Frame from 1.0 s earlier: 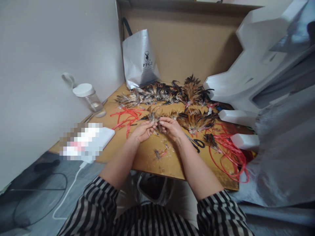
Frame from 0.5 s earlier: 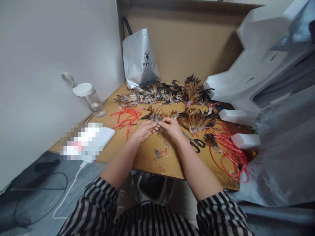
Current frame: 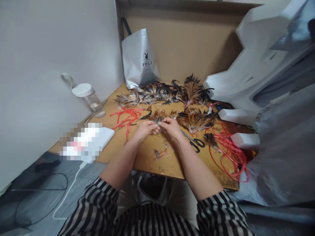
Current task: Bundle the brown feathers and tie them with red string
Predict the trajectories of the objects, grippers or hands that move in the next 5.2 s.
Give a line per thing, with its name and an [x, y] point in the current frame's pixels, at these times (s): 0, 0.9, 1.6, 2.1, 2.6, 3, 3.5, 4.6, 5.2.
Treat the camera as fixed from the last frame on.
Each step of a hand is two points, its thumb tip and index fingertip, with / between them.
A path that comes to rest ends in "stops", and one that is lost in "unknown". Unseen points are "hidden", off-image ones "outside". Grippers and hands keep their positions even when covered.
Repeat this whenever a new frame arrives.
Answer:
bunch of brown feathers: [158, 117] [158, 118] [154, 116] [155, 117] [142, 115] [145, 116] [153, 119] [141, 115] [144, 117]
left hand: [159, 126]/[158, 128] [157, 128]/[159, 129] [156, 123]/[157, 125] [156, 124]/[157, 124] [143, 121]/[144, 120] [147, 124]/[149, 122] [154, 128]/[156, 130] [146, 123]/[146, 123] [148, 125]/[149, 124]
right hand: [158, 122]/[162, 124] [158, 124]/[158, 125] [156, 125]/[157, 121] [156, 126]/[156, 123] [162, 127]/[162, 128] [161, 125]/[162, 127] [157, 126]/[158, 128] stops

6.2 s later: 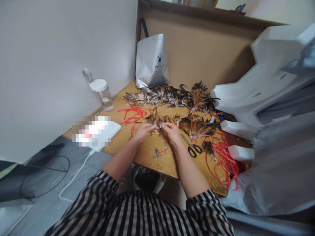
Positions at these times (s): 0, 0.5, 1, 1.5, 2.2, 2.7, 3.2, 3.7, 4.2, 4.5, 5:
bunch of brown feathers: [155, 119] [156, 120] [149, 116] [149, 116] [154, 120] [154, 120] [156, 122] [157, 123] [156, 123] stops
right hand: [162, 125]/[162, 126] [159, 125]/[158, 126] [160, 131]/[160, 132] [160, 130]/[160, 131] [159, 126]/[158, 126] [162, 125]/[162, 126] [164, 123]/[163, 126] [164, 123]/[163, 125] [163, 123]/[163, 125] [165, 123]/[164, 123] [157, 128]/[158, 129]

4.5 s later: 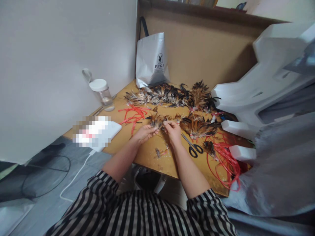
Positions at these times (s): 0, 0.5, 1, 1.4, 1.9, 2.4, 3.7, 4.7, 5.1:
right hand: [166, 123]/[165, 123] [158, 128]/[159, 129] [158, 131]/[158, 131] [160, 129]/[161, 129] [160, 129]/[159, 128] [160, 129]/[161, 130] [161, 127]/[161, 127] [164, 125]/[163, 126] [160, 127]/[161, 128]

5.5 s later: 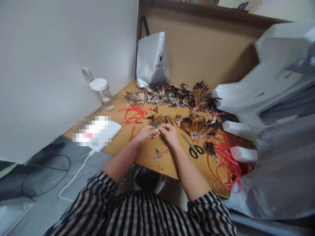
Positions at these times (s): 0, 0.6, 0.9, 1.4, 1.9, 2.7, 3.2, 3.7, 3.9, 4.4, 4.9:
bunch of brown feathers: [157, 122] [159, 123] [160, 123] [161, 123] [162, 122] [156, 121] [157, 122] [155, 121] [154, 121] [158, 123] [150, 119]
left hand: [159, 130]/[159, 132] [161, 132]/[159, 135] [162, 135]/[160, 137] [161, 135]/[161, 135] [160, 133]/[160, 134] [157, 128]/[159, 128] [158, 130]/[160, 130] [157, 129]/[158, 129] [156, 128]/[158, 128] [159, 132]/[160, 132] [153, 124]/[154, 125]
right hand: [160, 127]/[161, 130] [158, 131]/[160, 131] [157, 131]/[159, 130] [159, 130]/[160, 130] [159, 129]/[161, 129] [157, 130]/[158, 127] [157, 130]/[159, 129] [156, 130]/[158, 129] [155, 132]/[156, 127] [159, 128]/[160, 129] [167, 124]/[167, 124]

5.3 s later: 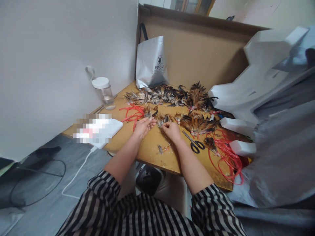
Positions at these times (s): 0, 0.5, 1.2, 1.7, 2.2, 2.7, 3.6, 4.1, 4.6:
bunch of brown feathers: [149, 113] [150, 113] [151, 114] [154, 116] [154, 116] [157, 118] [157, 115] [158, 117] [158, 117]
left hand: [153, 119]/[153, 119] [153, 119]/[154, 119] [154, 121]/[155, 121] [157, 123]/[159, 123] [156, 123]/[158, 123] [160, 124]/[160, 125] stops
right hand: [163, 127]/[162, 128] [162, 126]/[162, 128] [163, 126]/[165, 124] [165, 122]/[166, 123] [164, 121]/[166, 124] [162, 121]/[166, 124] [160, 119]/[162, 122] [162, 121]/[165, 123] [160, 123]/[163, 124]

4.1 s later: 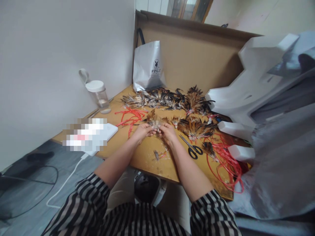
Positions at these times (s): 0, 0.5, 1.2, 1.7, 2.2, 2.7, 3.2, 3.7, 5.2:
bunch of brown feathers: [155, 121] [154, 121] [156, 124] [156, 124] [155, 123] [157, 122] [159, 123] [160, 124] [143, 116]
left hand: [156, 127]/[155, 129] [157, 128]/[156, 131] [158, 131]/[158, 134] [158, 131]/[157, 133] [158, 131]/[157, 133] [158, 131]/[158, 134] [157, 133]/[157, 135] [157, 133]/[158, 135] [146, 120]/[148, 119]
right hand: [158, 126]/[161, 128] [157, 127]/[159, 129] [158, 127]/[161, 129] [157, 126]/[161, 128] [156, 126]/[160, 128] [158, 127]/[160, 128] [155, 128]/[159, 132] [157, 129]/[158, 131] [165, 126]/[164, 127]

